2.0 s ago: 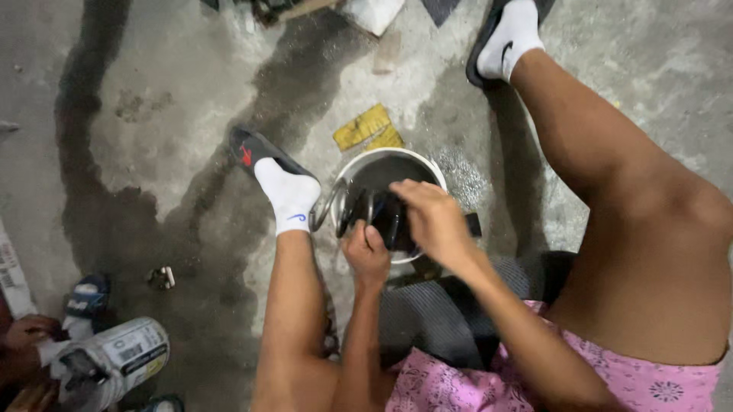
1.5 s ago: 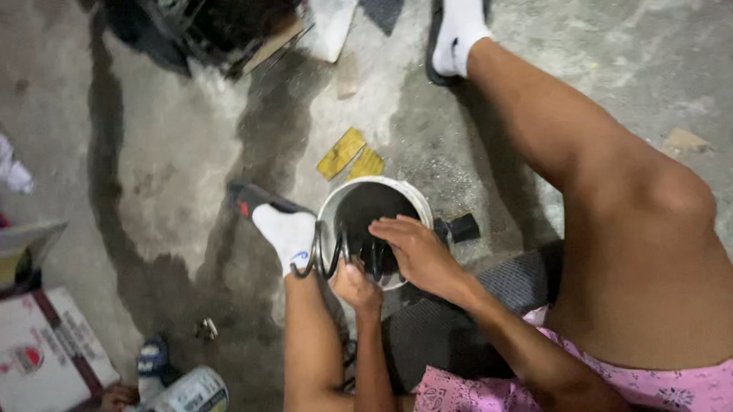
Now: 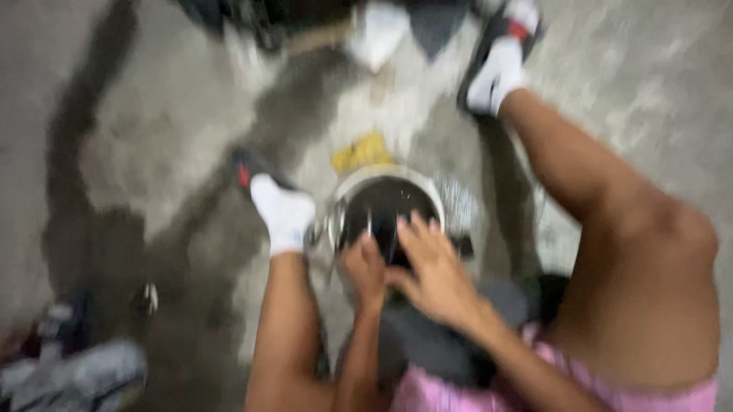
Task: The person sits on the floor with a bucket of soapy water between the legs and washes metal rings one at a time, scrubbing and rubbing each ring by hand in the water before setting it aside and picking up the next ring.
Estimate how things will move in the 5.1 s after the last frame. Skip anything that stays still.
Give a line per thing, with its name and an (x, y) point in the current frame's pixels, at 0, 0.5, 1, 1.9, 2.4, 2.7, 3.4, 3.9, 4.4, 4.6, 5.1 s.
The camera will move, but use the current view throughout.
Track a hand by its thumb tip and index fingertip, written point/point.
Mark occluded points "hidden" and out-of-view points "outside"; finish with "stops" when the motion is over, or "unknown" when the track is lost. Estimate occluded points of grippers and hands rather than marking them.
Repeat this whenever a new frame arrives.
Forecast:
black metal coil spring: (384, 235) (389, 230) (387, 227) (393, 223) (396, 221) (397, 221) (394, 222) (395, 229) (391, 234) (388, 234) (378, 237)
small dark scrubbing pad: hidden hidden hidden hidden (405, 194) (410, 187) (421, 172) hidden hidden hidden hidden
left hand: (366, 242)/(377, 243) (378, 227)/(384, 242) (384, 218)/(390, 228) (391, 203)/(403, 217) (390, 202)/(399, 218) (391, 203)/(402, 218) (389, 207)/(397, 217) (384, 217)/(394, 226) (381, 226)/(388, 233) (377, 229)/(384, 245) (370, 237)/(377, 246)
right hand: (385, 271)/(400, 220) (393, 261)/(412, 215) (385, 268)/(393, 214) (436, 222)/(399, 208) (434, 201)/(407, 196) (434, 203)/(409, 200) (436, 176)/(419, 168) (444, 213)/(410, 197) (434, 231)/(399, 210) (424, 229)/(394, 209) (411, 250)/(389, 222)

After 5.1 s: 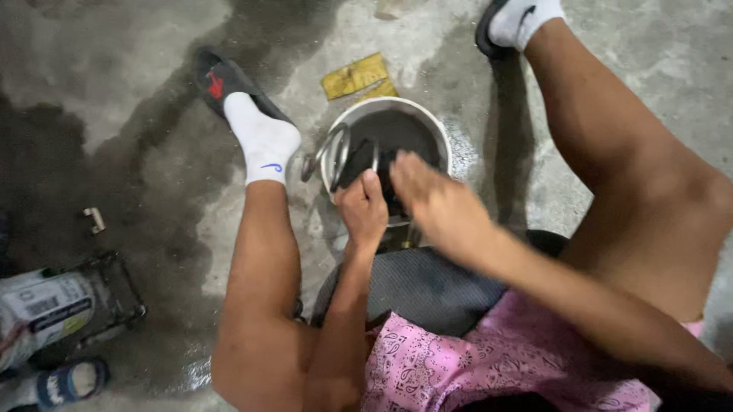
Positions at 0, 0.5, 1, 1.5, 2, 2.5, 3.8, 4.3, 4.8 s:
black metal coil spring: (378, 177) (379, 180) (386, 186) (389, 180) (390, 175) (387, 176) (385, 176) (404, 176) (415, 176)
left hand: (371, 175)/(374, 187) (367, 175)/(369, 197) (363, 190)/(362, 211) (365, 178)/(365, 200) (384, 157)/(390, 167) (384, 157)/(388, 170) (395, 184)/(368, 161) (393, 147)/(410, 117) (382, 164)/(377, 153)
right hand: (416, 195)/(396, 161) (444, 191)/(421, 163) (418, 157)/(388, 149) (401, 152)/(394, 146) (416, 163)/(411, 147) (427, 186)/(410, 155) (447, 151)/(442, 126) (432, 193)/(432, 125) (484, 191)/(473, 150)

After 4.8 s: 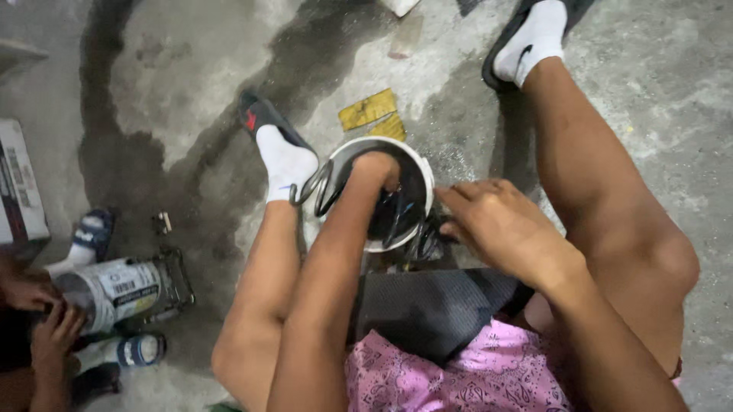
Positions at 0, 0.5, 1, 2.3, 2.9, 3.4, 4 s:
black metal coil spring: (384, 213) (381, 214) (364, 208) (383, 200) (383, 200) (377, 202) (375, 204)
small dark scrubbing pad: hidden hidden hidden (398, 177) (430, 158) (414, 177) (404, 196)
left hand: (392, 191)/(391, 180) (387, 166)/(388, 165) (387, 216)/(391, 189) (387, 187)/(389, 199) (386, 188)/(385, 205) (382, 190)/(381, 204) (380, 191)/(381, 204)
right hand: (446, 230)/(439, 192) (449, 234)/(439, 196) (390, 218)/(366, 182) (402, 184)/(400, 183) (434, 159)/(435, 152) (419, 190)/(409, 168) (416, 220)/(398, 187)

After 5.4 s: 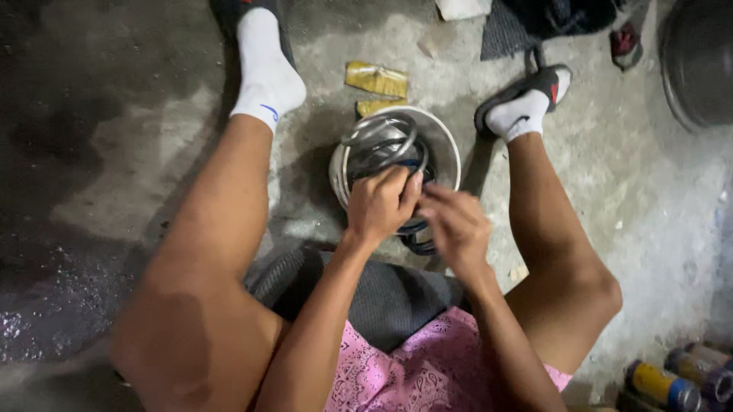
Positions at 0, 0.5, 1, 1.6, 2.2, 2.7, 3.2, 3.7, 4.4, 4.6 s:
black metal coil spring: (400, 185) (402, 186) (394, 195) (390, 188) (391, 189) (391, 191) (392, 190) (385, 188) stops
left hand: (421, 176)/(404, 187) (415, 178)/(399, 189) (406, 177)/(389, 190) (396, 178)/(386, 189) (397, 181)/(384, 192) (394, 177)/(384, 187) (393, 178)/(382, 188) (384, 177)/(374, 193) stops
right hand: (422, 206)/(421, 196) (440, 192)/(437, 185) (432, 187)/(430, 179) (424, 186)/(422, 181) (420, 186)/(420, 180) (421, 182)/(420, 179) (414, 185)/(412, 181) (401, 201)/(399, 198) (413, 189)/(411, 185) (403, 198)/(404, 193)

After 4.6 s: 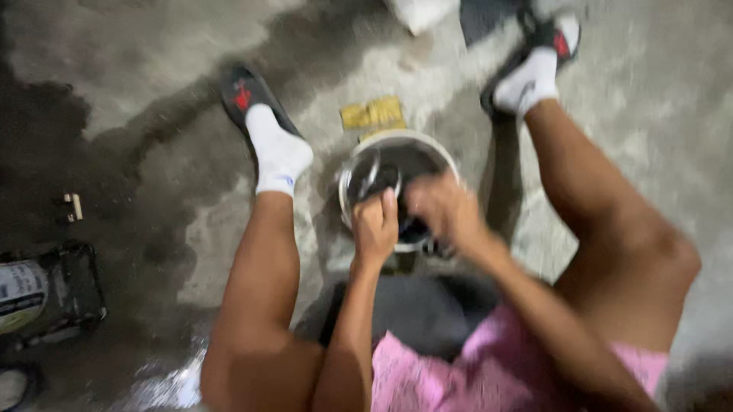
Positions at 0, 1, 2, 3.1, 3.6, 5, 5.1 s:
left hand: (391, 195)/(391, 210) (384, 190)/(383, 208) (392, 189)/(392, 207) (384, 195)/(382, 214) (376, 199)/(375, 220) (390, 193)/(389, 206) (390, 193)/(390, 207)
right hand: (413, 211)/(412, 205) (412, 192)/(418, 197) (413, 185)/(413, 186) (425, 199)/(419, 190) (421, 189)/(420, 180) (420, 190)/(404, 172) (414, 186)/(414, 158)

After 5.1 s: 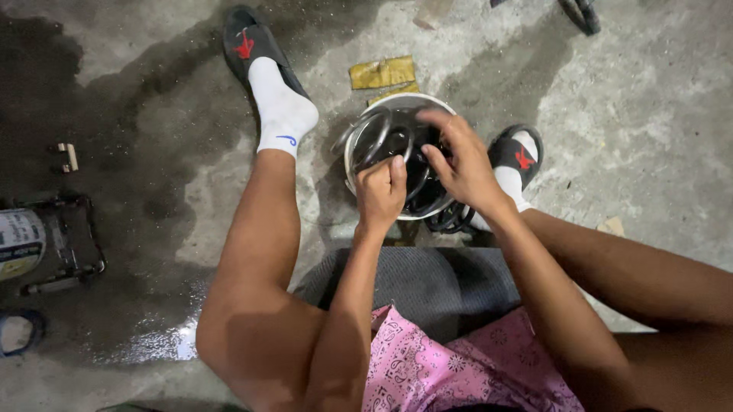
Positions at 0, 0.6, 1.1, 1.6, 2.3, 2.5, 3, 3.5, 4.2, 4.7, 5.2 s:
right hand: (427, 152)/(429, 120) (430, 156)/(443, 171) (427, 162)/(435, 175) (429, 157)/(437, 169) (426, 158)/(440, 175) (427, 155)/(436, 168) (428, 148)/(437, 167) (426, 153)/(431, 167) stops

